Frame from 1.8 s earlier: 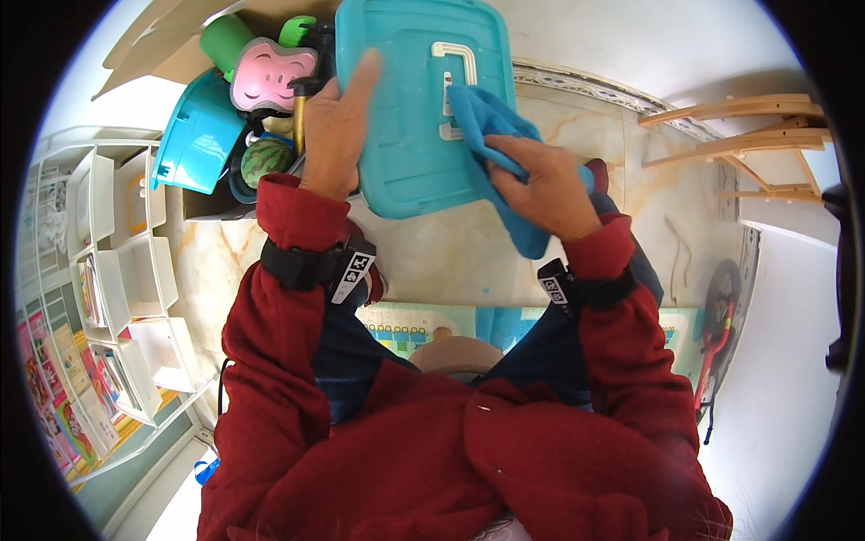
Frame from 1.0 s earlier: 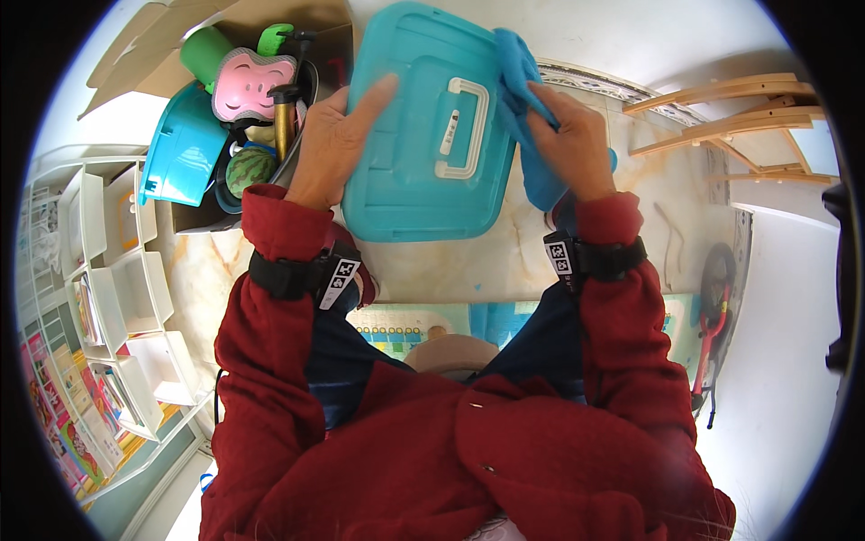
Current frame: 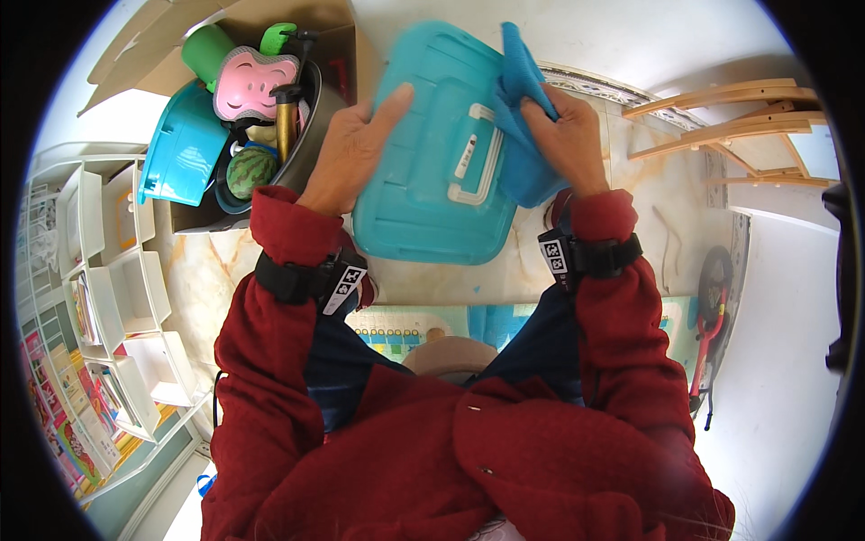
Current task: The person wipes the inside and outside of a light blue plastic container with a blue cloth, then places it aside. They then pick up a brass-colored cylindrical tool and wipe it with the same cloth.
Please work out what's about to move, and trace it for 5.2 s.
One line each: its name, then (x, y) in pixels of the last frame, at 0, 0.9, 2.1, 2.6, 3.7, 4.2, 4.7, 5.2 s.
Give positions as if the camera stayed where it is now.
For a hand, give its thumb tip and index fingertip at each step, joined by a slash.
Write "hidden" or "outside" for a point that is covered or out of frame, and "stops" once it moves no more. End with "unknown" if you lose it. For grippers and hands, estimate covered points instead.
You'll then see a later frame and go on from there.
teal plastic lid with white handle: (439, 143) (435, 156) (426, 128) (411, 120) (441, 116) (507, 207) (476, 187) (411, 82)
blue cloth: (520, 116) (468, 142) (507, 143) (470, 174) (460, 170) (602, 109) (518, 104) (578, 114)
left hand: (406, 92)/(424, 111) (410, 90)/(427, 122) (384, 89)/(390, 91) (381, 88)/(383, 86) (437, 120)/(441, 128) (509, 169)/(488, 161) (490, 135)/(464, 140) (388, 98)/(395, 81)
right hand: (525, 103)/(517, 86) (466, 165)/(450, 118) (515, 149)/(505, 124) (469, 189)/(461, 174) (453, 187)/(454, 152) (593, 88)/(604, 86) (505, 135)/(507, 111) (578, 108)/(574, 104)

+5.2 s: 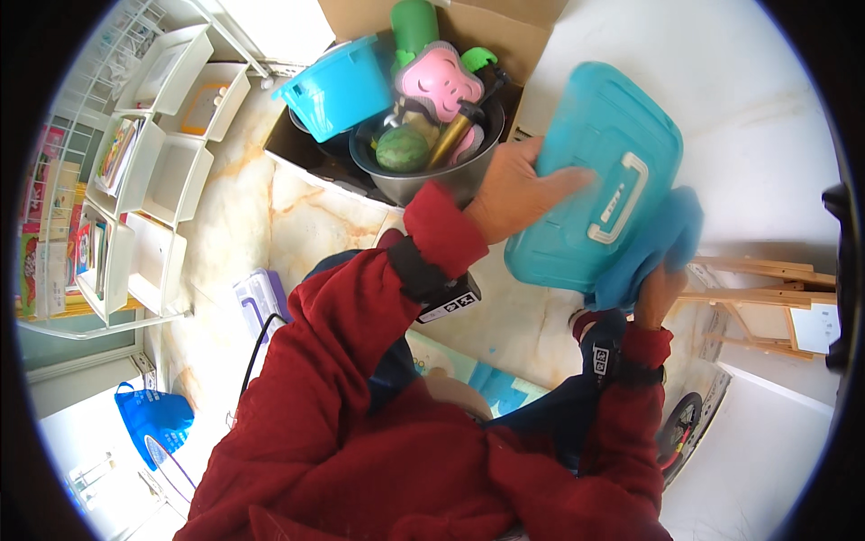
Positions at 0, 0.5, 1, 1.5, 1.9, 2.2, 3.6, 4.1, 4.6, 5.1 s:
teal plastic lid with white handle: (600, 179) (607, 211) (614, 300) (585, 218) (580, 246) (573, 228) (617, 194) (582, 183) (515, 136) (368, 59)
blue cloth: (655, 246) (643, 313) (696, 229) (530, 340) (654, 228) (638, 222) (624, 284) (608, 285) (568, 248) (418, 132)
light blue plastic container: (337, 89) (337, 89) (337, 89) (337, 89) (337, 89) (337, 89) (341, 81) (279, 66) (209, 87) (199, 103)
left hand: (586, 181)/(584, 169) (583, 183)/(581, 167) (603, 265)/(592, 232) (575, 207)/(565, 190) (580, 278)/(587, 270) (571, 249)/(576, 246) (328, 104)/(312, 74) (294, 108)/(284, 92) (255, 103)/(245, 94) (240, 110)/(232, 101)
right hand: (658, 243)/(654, 238) (674, 248)/(662, 222) (662, 307)/(650, 285) (565, 260)/(550, 252) (652, 215)/(657, 215) (632, 219)/(643, 215) (693, 238)/(682, 224) (679, 229)/(663, 211) (636, 181)/(626, 157) (382, 54)/(401, 57)

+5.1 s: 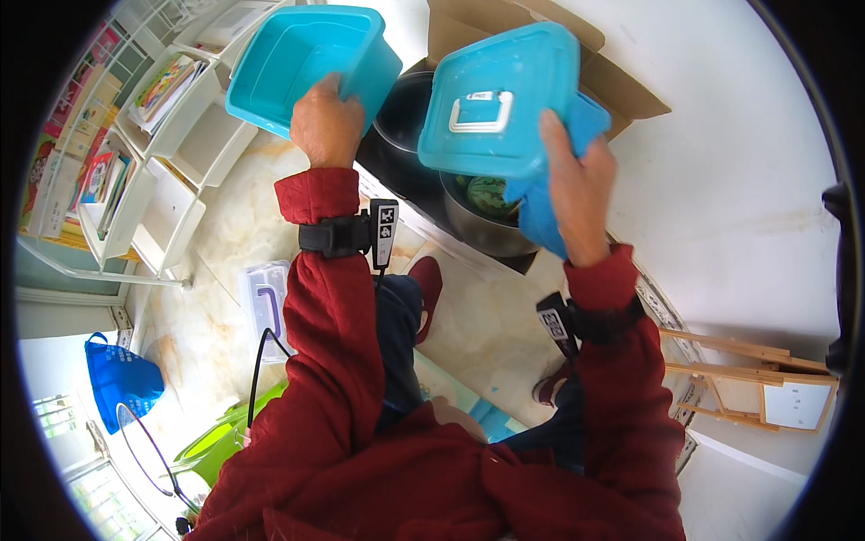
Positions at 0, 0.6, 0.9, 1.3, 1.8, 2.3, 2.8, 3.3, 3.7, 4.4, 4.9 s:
teal plastic lid with white handle: (497, 103) (459, 94) (441, 112) stops
blue cloth: (547, 196) (476, 167) (475, 158) (553, 246) (637, 367) (634, 366) (673, 304) (650, 321) (674, 280) (669, 283) (660, 279)
light blue plastic container: (311, 70) (312, 69) (326, 63) (388, 66) (702, 223) (648, 288) (630, 297) (641, 256) (616, 297) (613, 307) (615, 285)
left hand: (349, 96)/(341, 83) (350, 97)/(338, 84) (362, 95)/(352, 82) (404, 102)/(393, 88) (608, 332)/(626, 325) (590, 324)/(609, 325) (648, 243)/(632, 253) (633, 267)/(631, 254) (622, 313)/(628, 297) (609, 335)/(617, 318) (568, 348)/(598, 344)
right hand: (546, 119)/(547, 123) (459, 91)/(477, 105) (479, 111)/(483, 121) (600, 208)/(587, 203) (736, 321)/(710, 289) (668, 317)/(663, 317) (643, 311)/(666, 301) (682, 306)/(679, 308) (649, 295)/(654, 285) (656, 297)/(655, 290) (657, 299)/(661, 283)

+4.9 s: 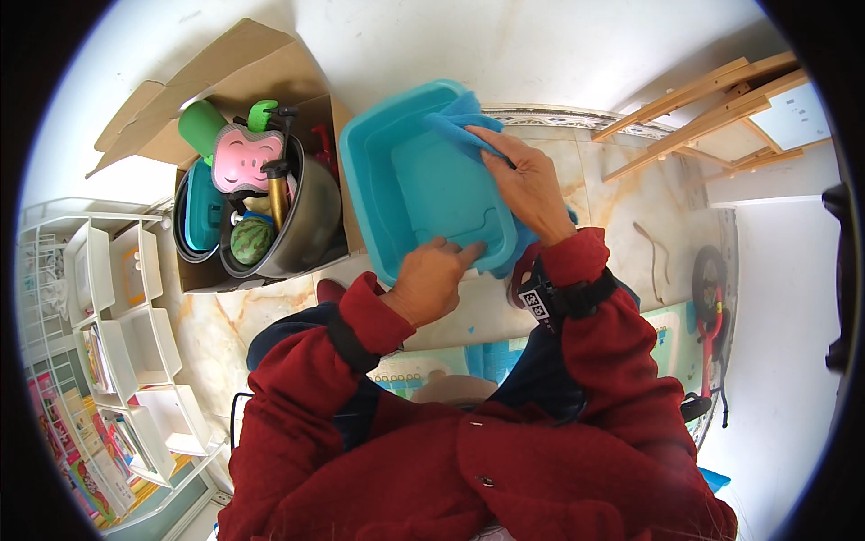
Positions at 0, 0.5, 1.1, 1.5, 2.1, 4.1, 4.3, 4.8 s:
blue cloth: (466, 128) (551, 120) (518, 137) (537, 132) (464, 123) (422, 214) (450, 172) (406, 237)
light blue plastic container: (427, 183) (467, 157) (441, 184) (451, 225) (446, 215) (444, 204) (451, 210) (458, 217)
left hand: (445, 280)/(477, 248) (456, 271)/(481, 231) (377, 186)/(370, 148) (400, 211)/(413, 160) (402, 206)/(421, 151) (390, 197)/(391, 160) (400, 206)/(403, 171) (403, 195)/(411, 166)
right hand: (482, 151)/(475, 128) (535, 124)/(553, 109) (518, 124)/(519, 138) (575, 95)/(557, 108) (505, 129)/(496, 146) (436, 202)/(438, 191) (463, 155)/(466, 148) (420, 220)/(414, 214)

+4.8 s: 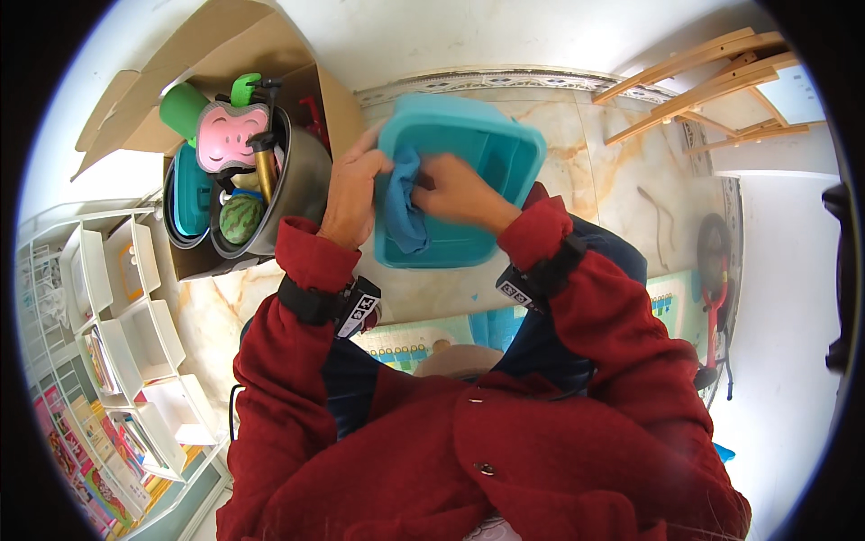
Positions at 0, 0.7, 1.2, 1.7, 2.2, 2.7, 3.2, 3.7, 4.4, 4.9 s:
blue cloth: (403, 203) (420, 147) (453, 127) (433, 108) (442, 115) (427, 132) (421, 149) (404, 182) (442, 133) (430, 187)
light blue plastic container: (457, 179) (473, 146) (431, 87) (463, 93) (426, 80) (410, 84) (419, 93) (430, 124) (460, 176) (444, 161)
left hand: (397, 158)/(404, 128) (391, 133)/(401, 135) (353, 117)/(359, 115) (377, 134)/(383, 124) (338, 120)/(344, 116) (374, 134)/(382, 133) (369, 128)/(364, 114) (366, 135)/(356, 136) (398, 159)/(387, 138) (376, 154)/(362, 139)
right hand: (417, 184)/(410, 178) (404, 206)/(391, 177) (475, 175)/(462, 150) (433, 168)/(411, 139) (459, 167)/(442, 139) (444, 189)/(431, 166) (445, 199)/(423, 182) (421, 240)/(412, 217) (461, 124)/(460, 104) (460, 182)/(453, 181)

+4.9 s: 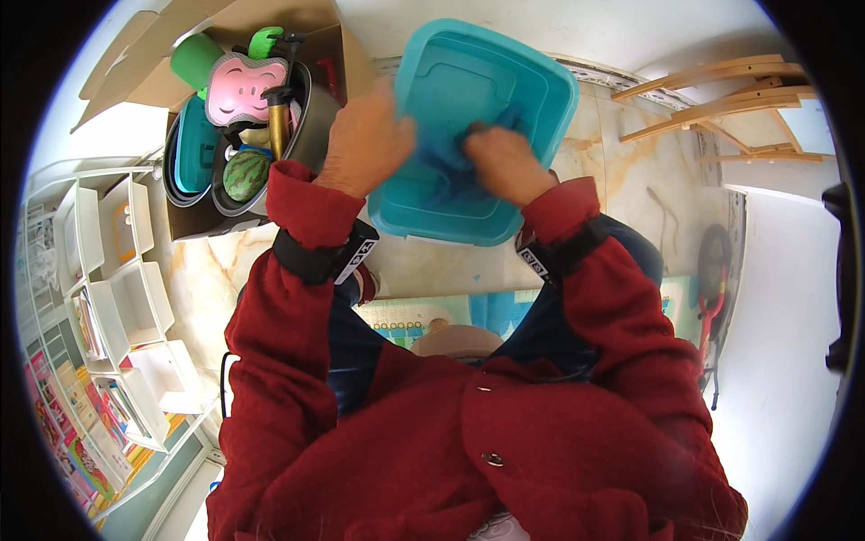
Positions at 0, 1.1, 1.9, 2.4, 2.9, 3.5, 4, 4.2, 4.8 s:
blue cloth: (449, 160) (446, 133) (416, 198) (421, 199) (426, 192) (416, 194) (425, 222) (433, 209) (506, 117)
light blue plastic container: (470, 133) (457, 158) (482, 155) (490, 151) (477, 122) (453, 121) (438, 125) (439, 127) (444, 130)
left hand: (401, 118)/(387, 102) (408, 125)/(404, 93) (420, 129)/(412, 101) (425, 118)/(415, 92) (403, 85)/(388, 67) (393, 77)/(376, 57) (389, 95)/(376, 82) (393, 93)/(381, 76) (393, 63)/(393, 75)
right hand: (480, 158)/(474, 156) (482, 151)/(480, 137) (430, 179)/(426, 169) (431, 175)/(433, 166) (424, 199)/(442, 185) (438, 242)/(411, 198) (456, 252)/(419, 209) (459, 232)/(431, 200) (488, 153)/(489, 127)

